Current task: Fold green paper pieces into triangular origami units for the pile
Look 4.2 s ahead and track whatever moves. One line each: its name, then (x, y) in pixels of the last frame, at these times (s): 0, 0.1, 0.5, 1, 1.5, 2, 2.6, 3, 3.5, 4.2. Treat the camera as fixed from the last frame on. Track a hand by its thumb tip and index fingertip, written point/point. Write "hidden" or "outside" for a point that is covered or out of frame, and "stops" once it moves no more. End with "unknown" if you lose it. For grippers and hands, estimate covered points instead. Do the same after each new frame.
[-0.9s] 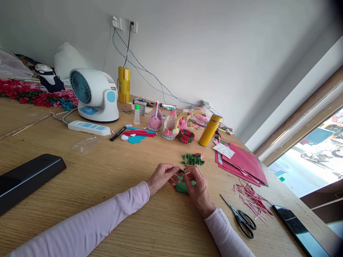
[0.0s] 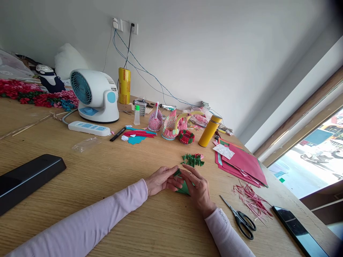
left hand: (179, 166)/(182, 176) (179, 166)/(182, 175) (180, 169)/(181, 172) (180, 168)/(179, 169) (182, 173)/(181, 174) (182, 173)/(181, 174) (183, 172)/(183, 175) (184, 172)/(183, 176) (183, 172)/(183, 175) (185, 177)/(185, 183)
right hand: (185, 176)/(179, 171) (186, 177)/(179, 171) (188, 174)/(181, 172) (186, 173)/(185, 167) (183, 174)/(182, 175) (186, 171)/(187, 165) (186, 172)/(187, 165) (183, 173)/(185, 165) (183, 174)/(182, 167) (184, 173)/(183, 177)

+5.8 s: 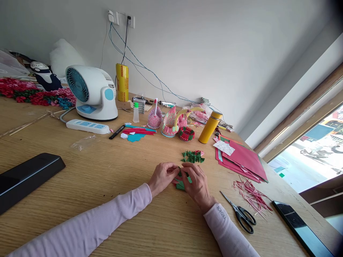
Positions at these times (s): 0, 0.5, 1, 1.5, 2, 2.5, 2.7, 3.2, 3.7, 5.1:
left hand: (183, 170)/(182, 172) (181, 167)/(182, 171) (181, 166)/(182, 171) (184, 170)/(180, 172) (184, 168)/(180, 171) (183, 169)/(181, 170) (184, 170)/(181, 170) (182, 169)/(181, 171) (183, 169)/(180, 172) (181, 167)/(180, 164)
right hand: (184, 172)/(179, 173) (183, 173)/(177, 171) (183, 169)/(184, 165) (183, 171)/(183, 165) (183, 170)/(184, 164) (182, 170)/(183, 165) (183, 171)/(183, 170) (182, 172)/(183, 167) (185, 168)/(184, 164) (184, 168)/(184, 174)

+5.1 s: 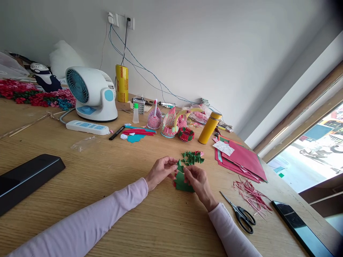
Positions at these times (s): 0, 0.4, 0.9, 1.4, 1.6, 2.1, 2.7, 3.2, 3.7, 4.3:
small green paper piece: (180, 167) (175, 162) (178, 164) (179, 167) (180, 167) (179, 167) (179, 168) (179, 171) (178, 167) (177, 170)
left hand: (181, 167)/(179, 164) (180, 167)/(178, 167) (181, 168)/(178, 171) (181, 170)/(179, 174) (182, 171)/(179, 175) (183, 172)/(179, 177) (183, 173)/(179, 176) (182, 174)/(179, 173) (182, 169)/(179, 168) (182, 174)/(181, 170)
right hand: (184, 168)/(183, 175) (183, 170)/(181, 171) (182, 175)/(179, 173) (182, 175)/(178, 174) (183, 173)/(180, 174) (180, 173)/(180, 174) (183, 170)/(183, 166) (183, 174)/(181, 165) (182, 169)/(182, 168) (183, 172)/(182, 172)

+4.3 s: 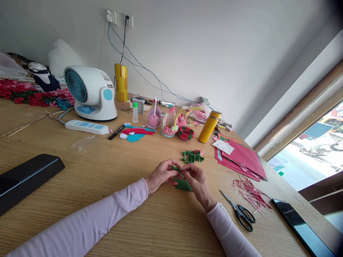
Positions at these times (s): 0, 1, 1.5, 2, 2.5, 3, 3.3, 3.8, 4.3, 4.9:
right hand: (183, 171)/(181, 171) (182, 170)/(186, 163) (182, 170)/(186, 164) (182, 170)/(185, 163) (182, 169)/(186, 164) (182, 169)/(187, 164) (182, 169)/(186, 165) (182, 169)/(185, 165) (183, 169)/(186, 164) (182, 168)/(180, 171)

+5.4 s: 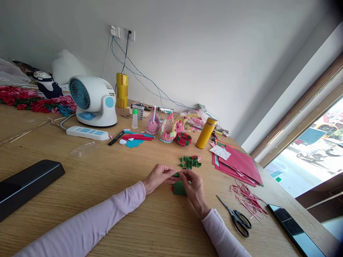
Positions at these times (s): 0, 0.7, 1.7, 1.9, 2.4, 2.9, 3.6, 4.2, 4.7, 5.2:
left hand: (178, 171)/(178, 175) (178, 174)/(176, 176) (178, 175)/(174, 174) (179, 178)/(175, 177) (178, 176)/(176, 175) (178, 172)/(175, 172) (178, 173)/(176, 174) stops

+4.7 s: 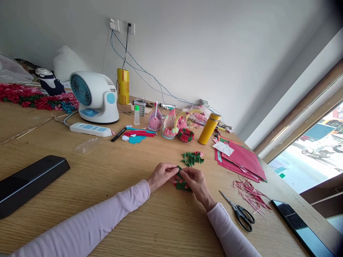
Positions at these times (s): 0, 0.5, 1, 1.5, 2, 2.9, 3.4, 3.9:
left hand: (182, 170)/(183, 174) (182, 171)/(182, 174) (182, 176)/(184, 173) (179, 174)/(184, 171) (175, 174)/(185, 173) (176, 173)/(183, 172) stops

